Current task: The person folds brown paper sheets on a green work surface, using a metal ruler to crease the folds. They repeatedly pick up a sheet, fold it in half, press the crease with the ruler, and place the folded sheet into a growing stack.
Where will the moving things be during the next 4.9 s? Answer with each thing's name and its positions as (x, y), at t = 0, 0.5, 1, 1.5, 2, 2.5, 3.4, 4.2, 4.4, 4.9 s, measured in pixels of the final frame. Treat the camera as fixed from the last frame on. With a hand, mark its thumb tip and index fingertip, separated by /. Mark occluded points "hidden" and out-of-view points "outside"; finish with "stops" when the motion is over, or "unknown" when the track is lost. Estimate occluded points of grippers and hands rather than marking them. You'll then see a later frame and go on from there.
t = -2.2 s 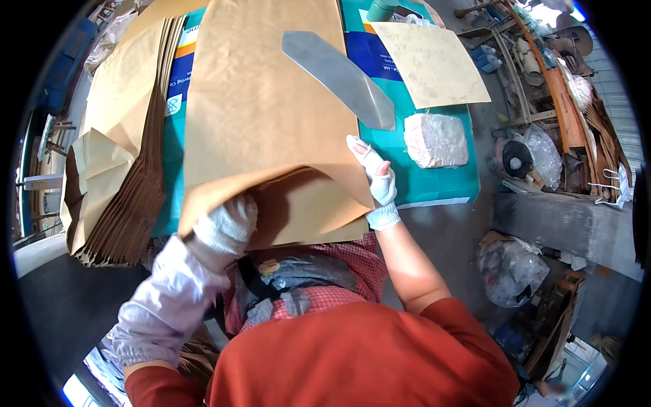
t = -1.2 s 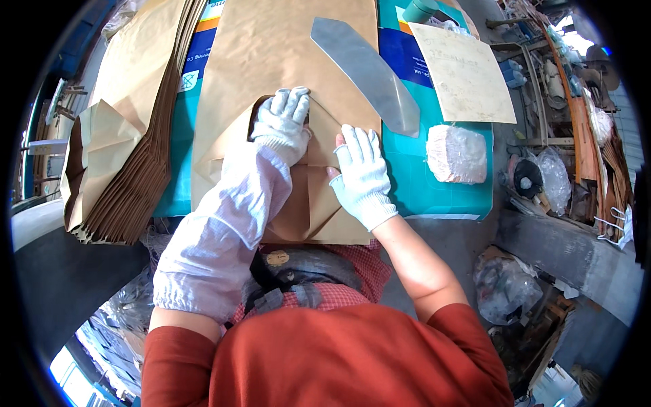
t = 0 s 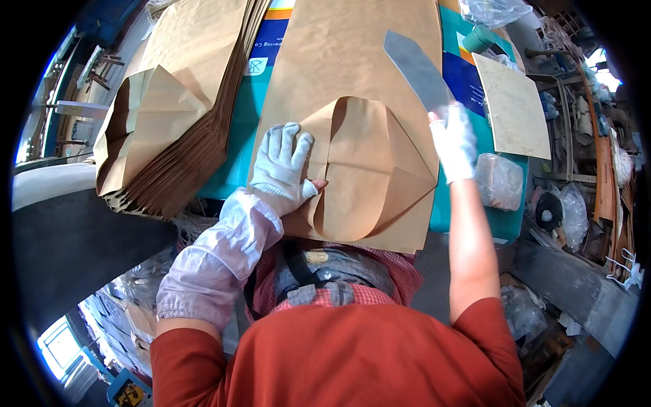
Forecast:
flat metal ruler with pointed ends: (422, 76) (337, 175) (338, 167) (341, 166) (349, 168) (345, 165) hidden (379, 114) (403, 104) (421, 100)
brown paper bag sheet: (356, 102) (360, 86) (354, 87) (360, 96) (368, 95) (362, 96) (362, 74) (366, 85) (348, 83) (174, 30)
left hand: (319, 183)/(312, 136) (329, 174)/(310, 134) (296, 199)/(302, 173) (289, 200)/(297, 173) (284, 199)/(296, 172) (291, 193)/(303, 177) (318, 156)/(323, 132) (274, 151)/(270, 137) (262, 149)/(263, 141) (88, 114)/(90, 109)
right hand: (429, 119)/(446, 107) (407, 152)/(410, 150) (388, 151)/(393, 147) (362, 170)/(367, 152) (346, 192)/(356, 147) (389, 184)/(382, 181) (382, 162)/(392, 151) (422, 132)/(437, 122) (417, 164)/(426, 149) (223, 85)/(218, 69)

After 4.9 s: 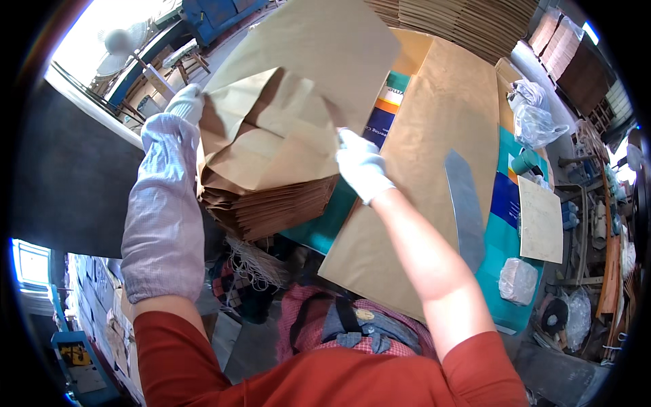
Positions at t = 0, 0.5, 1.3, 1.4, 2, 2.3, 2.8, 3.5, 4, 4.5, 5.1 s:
brown paper bag sheet: (300, 81) (304, 107) stops
brown paper bag sheet: (422, 178) (431, 199) (432, 206) (432, 206) (432, 205) (432, 207) (428, 204) (430, 186) (429, 185) (431, 187) (448, 188)
left hand: (186, 104)/(189, 101) (167, 134)/(167, 123) (352, 225)/(366, 207) (353, 225)/(366, 207) (349, 223)/(364, 208) (349, 223)/(364, 207) (343, 223)/(360, 210) (350, 205)/(337, 210) (351, 202)/(344, 198) (369, 231)/(378, 195) (396, 231)/(414, 200)
right hand: (335, 153)/(331, 137) (377, 255)/(387, 236) (465, 269)/(465, 270) (465, 270)/(465, 271) (463, 271)/(464, 271) (462, 272)/(463, 273) (464, 277)/(467, 268) (459, 262)/(466, 267) (427, 250)/(442, 226) (441, 257)/(461, 234) (428, 267)/(450, 237)

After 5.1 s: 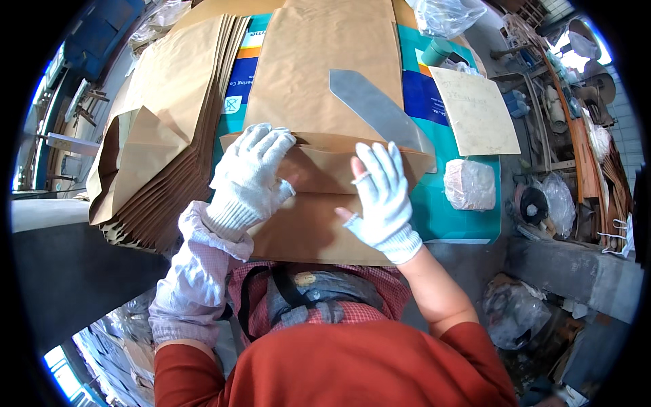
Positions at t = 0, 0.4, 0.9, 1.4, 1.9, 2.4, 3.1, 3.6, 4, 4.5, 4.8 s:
flat metal ruler with pointed ends: (382, 114) (382, 114) (382, 114) (382, 114) (382, 114) (382, 114) (384, 111) (325, 195) (317, 191) stops
brown paper bag sheet: (325, 107) (329, 109) (342, 134) (333, 127) (321, 128) (320, 126) (322, 123) (315, 117) (311, 118) (331, 121) (335, 123)
left hand: (284, 179)/(288, 138) (291, 133)/(292, 111) (305, 236)/(306, 218) (334, 195)/(334, 176) (338, 169)/(333, 143) (271, 201)/(268, 167) (303, 205)/(297, 160) (267, 215)/(237, 182) (278, 225)/(280, 199) (268, 225)/(274, 198) (266, 226)/(274, 197)
right hand: (343, 205)/(354, 162) (322, 221)/(319, 202) (432, 202)/(398, 177) (363, 203)/(374, 170) (360, 197)/(372, 168) (337, 172)/(350, 142) (396, 136)/(419, 124) (366, 180)/(370, 177) (355, 172)/(358, 167) (326, 208)/(330, 172) (325, 208)/(330, 174)

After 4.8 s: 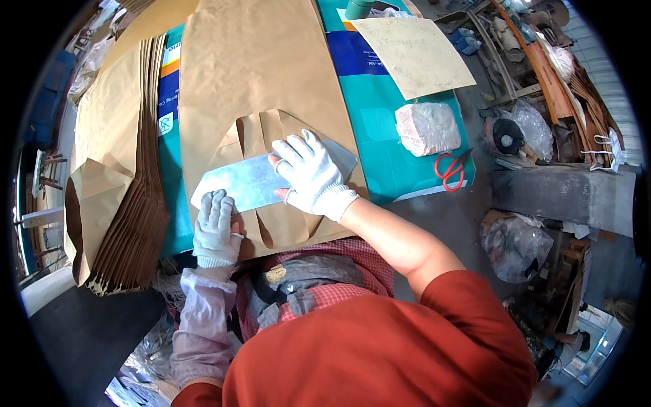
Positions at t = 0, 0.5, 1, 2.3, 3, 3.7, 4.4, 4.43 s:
flat metal ruler with pointed ends: (273, 177) (270, 175) (271, 155) (300, 98) (334, 90) stops
brown paper bag sheet: (262, 107) (253, 106) (254, 99) (256, 98) (88, 136) (98, 140) stops
brown paper bag sheet: hidden hidden hidden hidden (224, 102) (257, 116) (263, 116) (263, 116)
left hand: (231, 229)/(228, 199) (235, 213)/(238, 198) (240, 178)/(218, 144) (201, 194)/(198, 186) (56, 219)/(55, 220) (119, 230)/(103, 208) (209, 193)/(203, 170) (210, 193)/(203, 170)
right hand: (280, 194)/(275, 158) (328, 187)/(318, 185) (308, 164)/(323, 128) (335, 113)/(344, 96) (134, 149)/(128, 142) (335, 172)/(344, 148) (360, 146)/(361, 148) (360, 146)/(362, 148)

